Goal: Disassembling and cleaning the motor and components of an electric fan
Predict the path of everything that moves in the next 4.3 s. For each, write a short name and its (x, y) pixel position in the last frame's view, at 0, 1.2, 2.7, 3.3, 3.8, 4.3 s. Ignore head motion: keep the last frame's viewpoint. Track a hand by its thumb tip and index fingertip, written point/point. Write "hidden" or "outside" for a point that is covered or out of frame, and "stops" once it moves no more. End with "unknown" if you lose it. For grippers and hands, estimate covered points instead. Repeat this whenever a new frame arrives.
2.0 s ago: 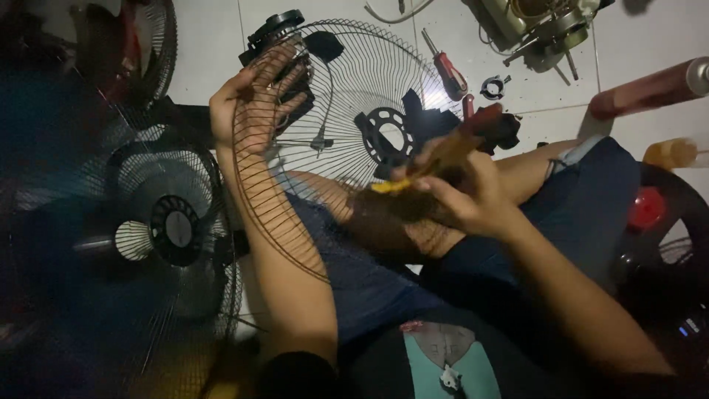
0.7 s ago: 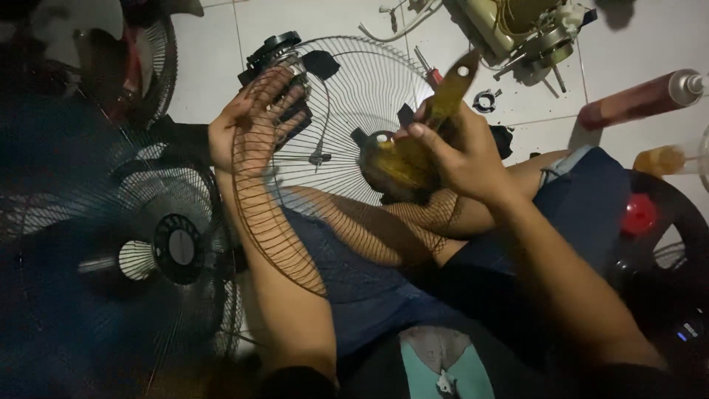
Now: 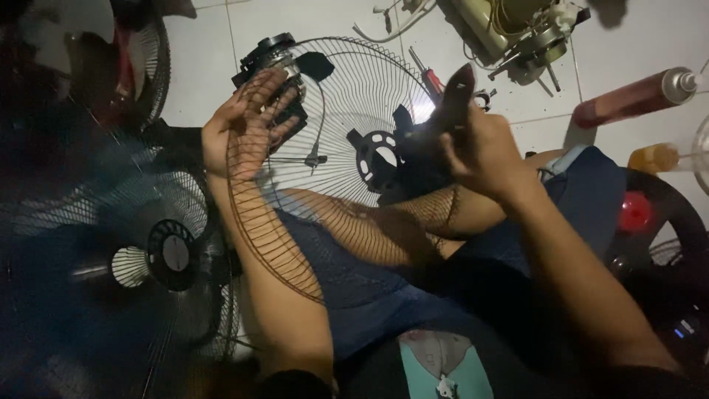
black wire fan grille: (374, 162) (378, 165) (377, 170) (378, 169) (380, 174) (387, 203)
yellow-handled paintbrush: (438, 131) (446, 131) (408, 181) (468, 121) (551, 67) (541, 121)
left hand: (242, 103)/(269, 72) (245, 106)/(272, 71) (243, 115)/(265, 78) (244, 114)/(266, 79) (242, 119)/(267, 80) (252, 188)/(258, 146)
right hand: (448, 134)/(447, 111) (449, 135)/(443, 134) (425, 206)/(407, 152) (478, 146)/(477, 131) (552, 71)/(549, 48) (527, 116)/(550, 87)

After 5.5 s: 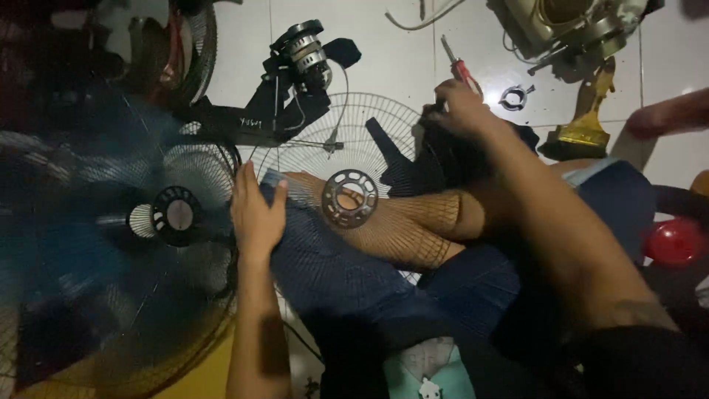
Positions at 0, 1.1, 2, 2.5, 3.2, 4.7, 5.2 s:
black wire fan grille: (349, 199) (343, 187) stops
black cleaning rag: (449, 131) (366, 206) (364, 215) (364, 197) (344, 215) (378, 184) (378, 184)
left hand: (285, 184)/(250, 163) (307, 170)/(286, 144) (305, 169)/(287, 145) (302, 168)/(286, 142) (303, 168)/(287, 144) (298, 168)/(287, 140) (297, 170)/(281, 143)
right hand: (432, 115)/(437, 107) (359, 197)/(355, 185) (381, 202)/(372, 200) (379, 190)/(381, 184) (368, 204)/(362, 196) (519, 128)/(550, 98) (705, 84)/outside

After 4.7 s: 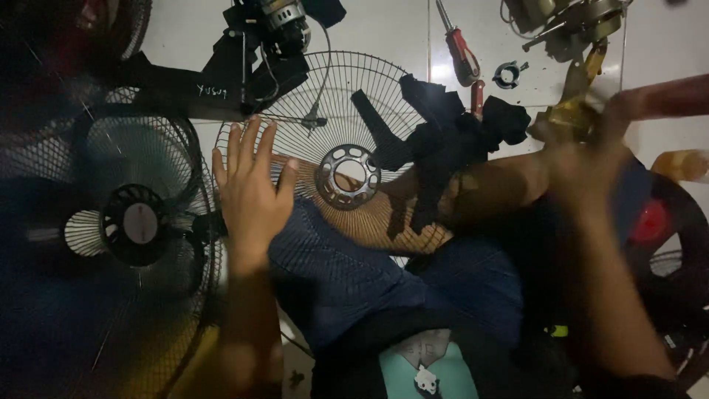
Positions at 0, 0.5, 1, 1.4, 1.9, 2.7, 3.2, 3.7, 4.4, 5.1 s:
red spray can with straw: (665, 100) (654, 97) (670, 98) (450, 240) (403, 245) (387, 238) (406, 228) (416, 230) (432, 254) (410, 279)
right hand: (541, 116)/(583, 85) (693, 75)/(692, 95) (652, 156)/(692, 108) (423, 245)/(441, 198) (384, 231)/(386, 187) (372, 227)/(370, 181) (384, 214)/(394, 165) (394, 217)/(405, 172) (412, 247)/(419, 200) (398, 280)/(394, 232)

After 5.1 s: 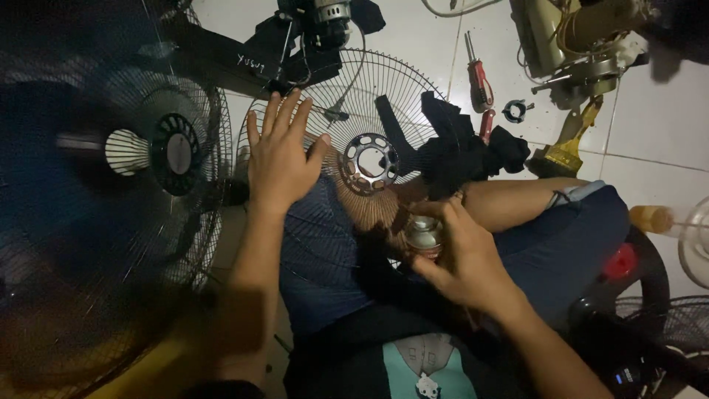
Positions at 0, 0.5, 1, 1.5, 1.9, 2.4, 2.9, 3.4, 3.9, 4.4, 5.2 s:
red spray can with straw: (430, 250) (413, 239) (400, 218) (406, 231) (417, 241) (412, 219) (426, 234) (446, 231) (505, 204) outside (678, 162)
right hand: (410, 257)/(416, 210) (396, 244)/(402, 198) (381, 222)/(388, 171) (392, 238)/(394, 188) (401, 249)/(407, 201) (393, 221)/(400, 174) (409, 236)/(413, 193) (425, 234)/(434, 190) (469, 214)/(500, 150) outside (699, 143)/outside

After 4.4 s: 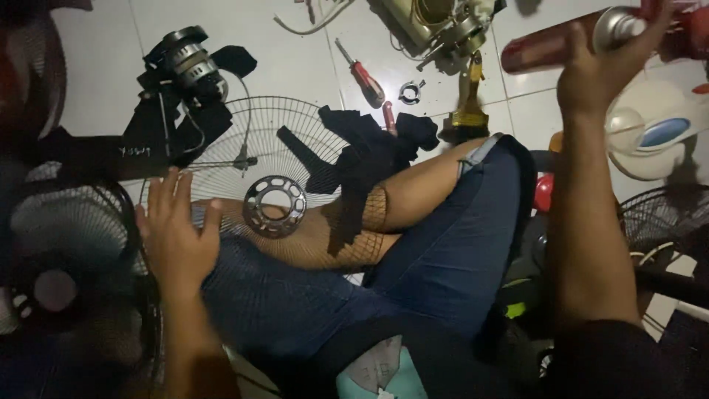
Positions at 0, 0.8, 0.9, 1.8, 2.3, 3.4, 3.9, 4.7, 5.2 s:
black wire fan grille: (275, 207) (275, 205) (274, 204) (266, 203) (265, 205) stops
red spray can with straw: (565, 42) (565, 86) (557, 87) (518, 98) stops
black cleaning rag: (354, 199) (354, 199) (354, 199) (307, 205) (297, 221) (264, 203) (274, 213) (258, 202) (251, 205)
right hand: (574, 25)/outside (576, 60)/(598, 66) (575, 56)/(582, 67) (299, 202)/(301, 187) (304, 212)/(298, 199) (269, 205)/(259, 190) (283, 214)/(271, 197) (258, 197)/(245, 185) (247, 195)/(241, 198)

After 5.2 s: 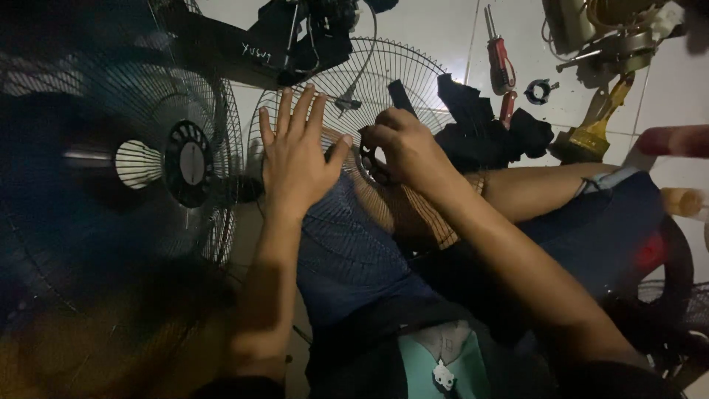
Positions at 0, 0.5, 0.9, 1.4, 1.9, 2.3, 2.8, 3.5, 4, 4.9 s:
black wire fan grille: (384, 158) (386, 161) (386, 158) (387, 158) (384, 159) (388, 156) (385, 155) (385, 155) (385, 157) (399, 165)
black cleaning rag: (379, 151) (376, 153) (439, 139) (388, 147) (407, 159) (413, 136) (393, 139) (417, 162) (422, 177) (426, 181)
left hand: (352, 138)/(323, 99) (352, 139)/(324, 100) (352, 141)/(323, 98) (349, 140)/(323, 100) (350, 142)/(323, 100) (350, 144)/(323, 98) (348, 139)/(323, 98) (334, 130)/(304, 87) (339, 41)/(305, 71) (379, 53)/(328, 46)
right hand: (371, 139)/(364, 139) (370, 160)/(378, 150) (443, 118)/(438, 114) (383, 151)/(380, 144) (408, 151)/(406, 151) (406, 133)/(405, 117) (391, 142)/(395, 146) (412, 170)/(416, 152) (421, 174)/(416, 159) (423, 175)/(430, 173)

